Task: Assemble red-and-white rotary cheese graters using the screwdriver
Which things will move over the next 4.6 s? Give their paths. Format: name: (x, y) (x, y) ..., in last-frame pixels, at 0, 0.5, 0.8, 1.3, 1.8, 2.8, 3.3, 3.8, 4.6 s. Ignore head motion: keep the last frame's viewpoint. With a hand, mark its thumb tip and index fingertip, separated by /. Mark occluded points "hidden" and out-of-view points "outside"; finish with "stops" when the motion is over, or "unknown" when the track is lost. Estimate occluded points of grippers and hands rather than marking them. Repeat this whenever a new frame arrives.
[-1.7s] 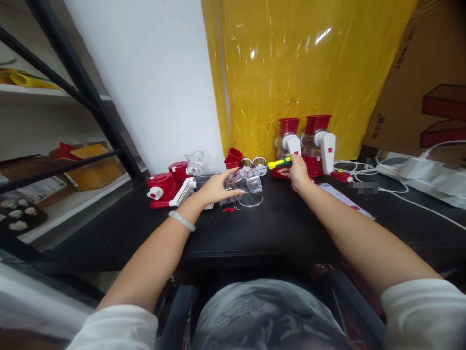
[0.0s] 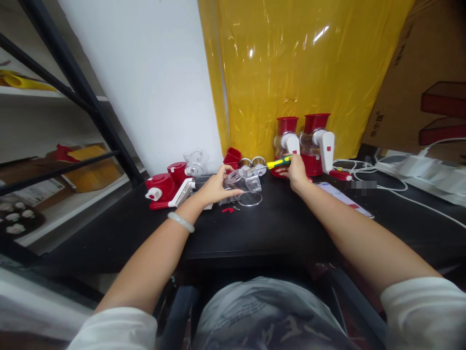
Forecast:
left hand: (242, 193)/(233, 173) (242, 193)/(235, 176) (242, 193)/(236, 184) (242, 192)/(241, 179) stops

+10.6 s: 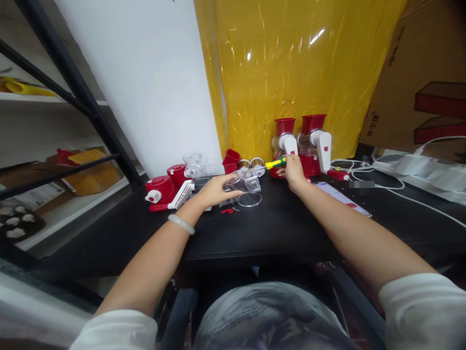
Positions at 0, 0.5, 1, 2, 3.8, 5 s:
right hand: (286, 156)/(284, 157) (284, 154)/(285, 157) (286, 155)/(284, 157) (287, 156)/(285, 156) (286, 150)/(284, 158) (292, 148)/(284, 155)

